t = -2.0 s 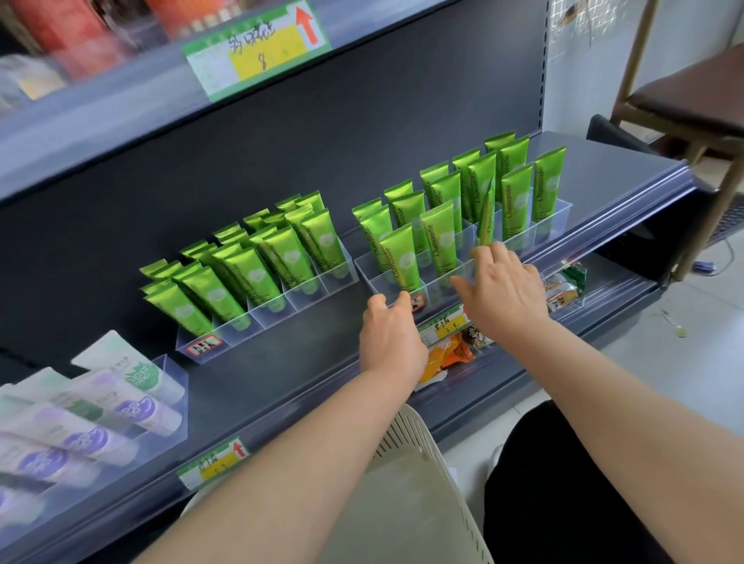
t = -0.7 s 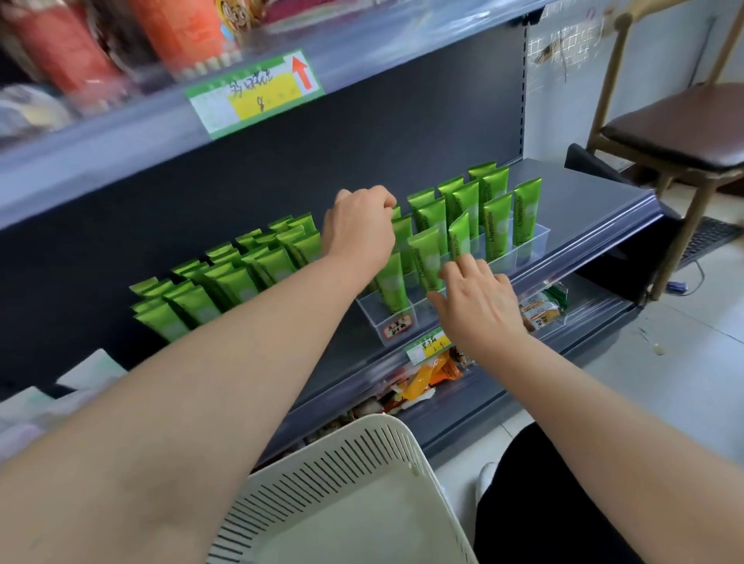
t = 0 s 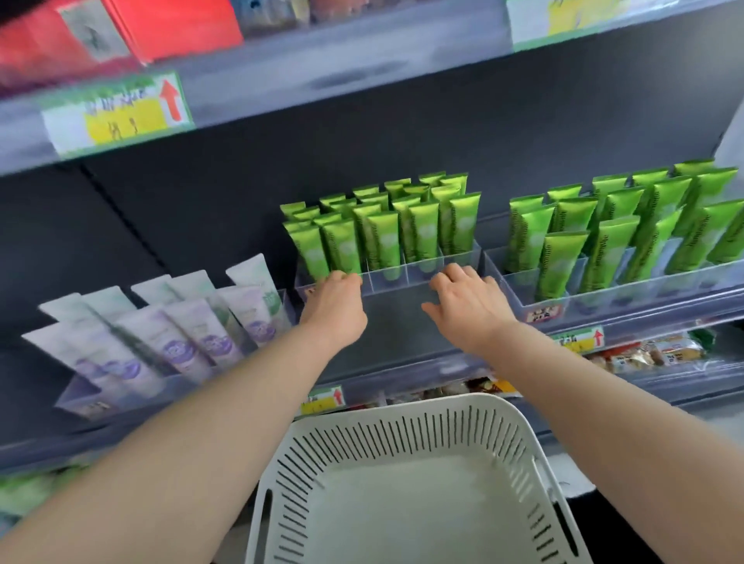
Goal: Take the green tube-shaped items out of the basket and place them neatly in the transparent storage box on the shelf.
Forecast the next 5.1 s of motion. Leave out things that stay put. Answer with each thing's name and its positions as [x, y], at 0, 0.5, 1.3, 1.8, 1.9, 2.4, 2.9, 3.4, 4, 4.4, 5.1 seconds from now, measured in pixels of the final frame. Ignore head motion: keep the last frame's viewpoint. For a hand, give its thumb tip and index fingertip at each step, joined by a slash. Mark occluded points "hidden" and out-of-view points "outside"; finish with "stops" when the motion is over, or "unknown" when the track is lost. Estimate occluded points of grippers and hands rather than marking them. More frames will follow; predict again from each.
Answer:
transparent storage box of green tubes: [389, 272] [384, 272] [385, 287] [389, 308] [391, 312] [398, 329] [400, 336] [407, 340] stops
left hand: [351, 302]/[356, 282] [345, 309]/[343, 275] [343, 323]/[337, 293] [363, 341]/[338, 309] [365, 347]/[339, 314] [355, 373]/[343, 337] [350, 393]/[342, 350] [427, 263]/[429, 251] [465, 228]/[464, 228] [478, 223]/[478, 233] [446, 211]/[455, 210]
right hand: [423, 301]/[434, 282] [409, 288]/[421, 254] [404, 302]/[418, 275] [410, 325]/[424, 295] [411, 330]/[425, 299] [423, 354]/[435, 314] [425, 366]/[437, 324] [493, 270]/[493, 252] [532, 251]/[504, 241] [523, 232]/[512, 229] [537, 223]/[517, 215]

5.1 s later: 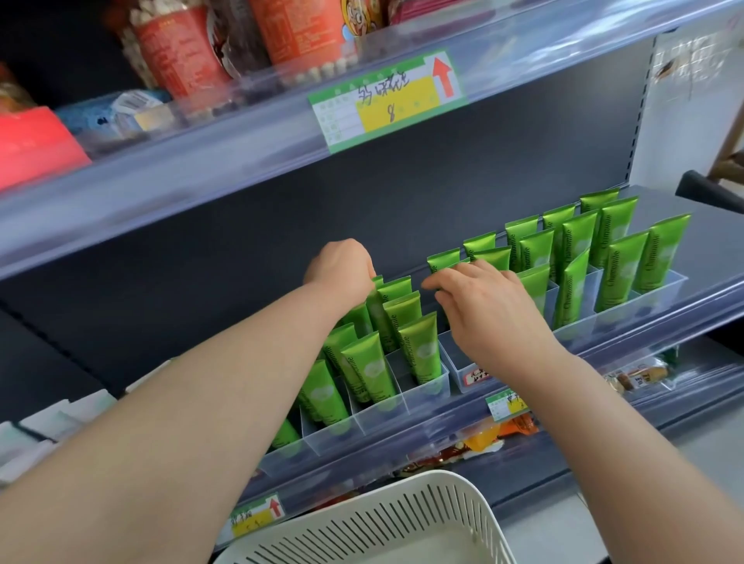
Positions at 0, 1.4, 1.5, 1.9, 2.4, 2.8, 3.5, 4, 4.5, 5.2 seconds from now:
left hand: [364, 280]/[374, 276] [358, 273]/[370, 265] [348, 278]/[359, 271] [332, 304]/[327, 306] [334, 339]/[337, 328] [337, 316]/[354, 315] [299, 299]/[316, 295] [313, 296]/[319, 287] [317, 297]/[328, 290] [327, 286]/[341, 283]
right hand: [444, 288]/[426, 281] [402, 265]/[381, 274] [387, 269]/[369, 275] [355, 331]/[346, 332] [366, 329]/[355, 314] [386, 313]/[372, 300] [370, 288]/[356, 281] [357, 289]/[344, 295] [372, 289]/[346, 295] [381, 284]/[358, 284]

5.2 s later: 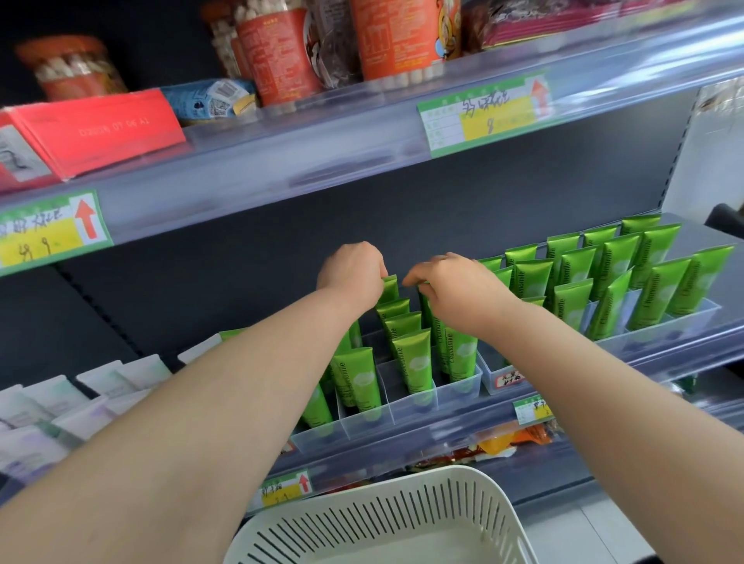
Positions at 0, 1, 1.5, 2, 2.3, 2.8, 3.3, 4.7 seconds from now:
left hand: [372, 279]/[386, 278] [327, 304]/[335, 305] [331, 327]/[334, 325] [339, 324]/[350, 322] [355, 319]/[351, 322] [329, 318]/[338, 318] [332, 293]/[336, 301] [339, 309]/[358, 305]
right hand: [427, 282]/[404, 280] [352, 336]/[353, 340] [350, 348]/[353, 348] [388, 318]/[375, 315] [382, 315]/[371, 305] [384, 316]/[374, 301] [374, 310]/[370, 303] [375, 310]/[368, 305]

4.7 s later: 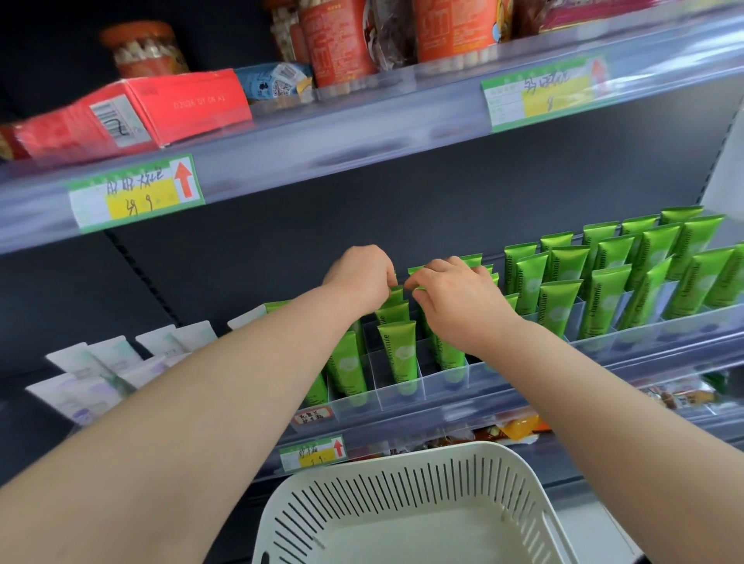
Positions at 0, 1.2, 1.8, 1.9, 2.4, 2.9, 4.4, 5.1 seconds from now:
left hand: [379, 285]/[396, 283] [318, 324]/[332, 317] [331, 311]/[344, 310] [330, 312]/[340, 309] [266, 315]/[275, 312] [271, 332]/[277, 325] [282, 294]/[296, 297] [277, 290]/[290, 296]
right hand: [417, 286]/[408, 282] [341, 345]/[342, 317] [357, 336]/[356, 321] [353, 337]/[352, 319] [292, 339]/[287, 338] [295, 339]/[286, 342] [332, 306]/[321, 305] [329, 309]/[321, 307]

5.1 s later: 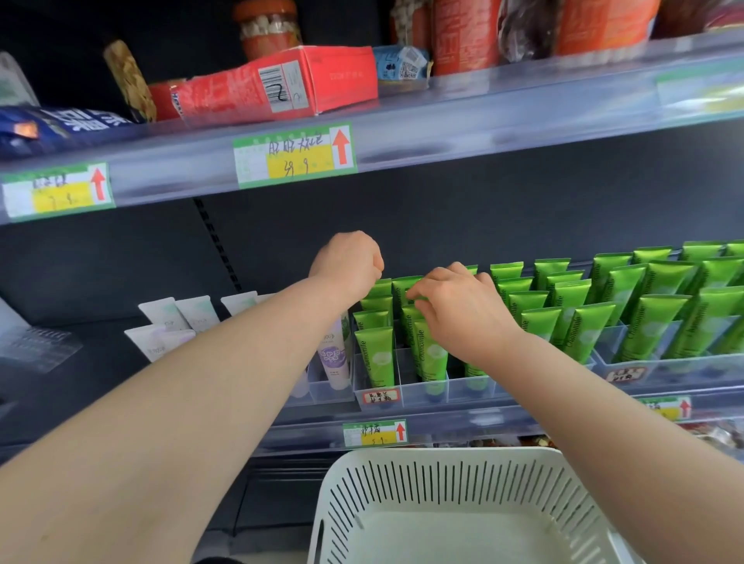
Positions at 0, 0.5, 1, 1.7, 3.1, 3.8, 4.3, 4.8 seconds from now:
transparent storage box of white and lilac tubes: [302, 390] [302, 390] [302, 390] [257, 397] [259, 404] stops
left hand: [364, 270]/[375, 276] [367, 283]/[382, 284] [261, 365]/[282, 362] [230, 408]/[250, 382] [269, 303]/[278, 293] [263, 287]/[268, 279] [184, 310]/[205, 302] [195, 301]/[213, 297]
right hand: [419, 294]/[407, 291] [433, 326]/[408, 310] [334, 383]/[316, 368] [305, 406]/[300, 380] [335, 284]/[310, 286] [313, 284]/[304, 280] [242, 305]/[242, 303] [248, 298]/[250, 295]

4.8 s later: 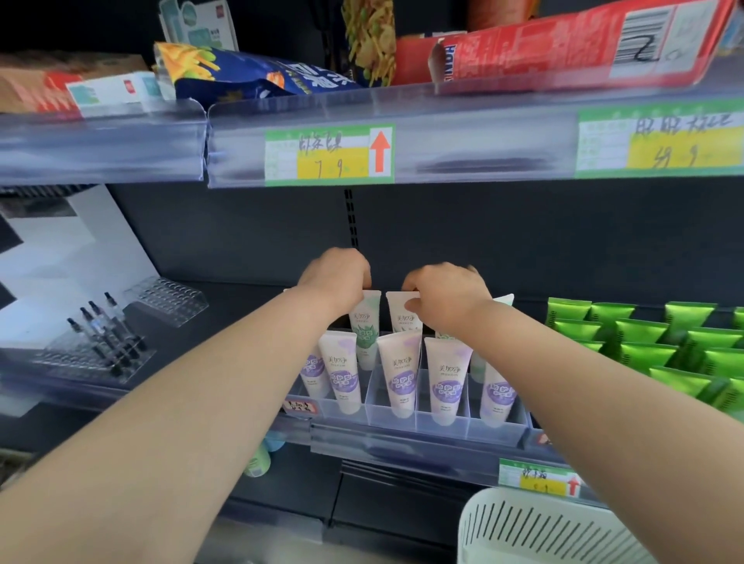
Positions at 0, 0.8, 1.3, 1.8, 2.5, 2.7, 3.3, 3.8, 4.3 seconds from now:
left hand: [351, 288]/[366, 286] [300, 288]/[314, 288] [307, 328]/[312, 318] [318, 323]/[321, 324] [390, 340]/[393, 349] [404, 352]/[402, 344] [452, 346]/[460, 327] [507, 333]/[523, 316] [509, 420]/[522, 404]
right hand: [409, 295]/[407, 291] [339, 307]/[350, 322] [338, 337]/[348, 341] [345, 334]/[349, 323] [444, 346]/[451, 348] [440, 360]/[442, 341] [523, 341]/[508, 340] [585, 374]/[559, 349] [560, 454]/[525, 422]

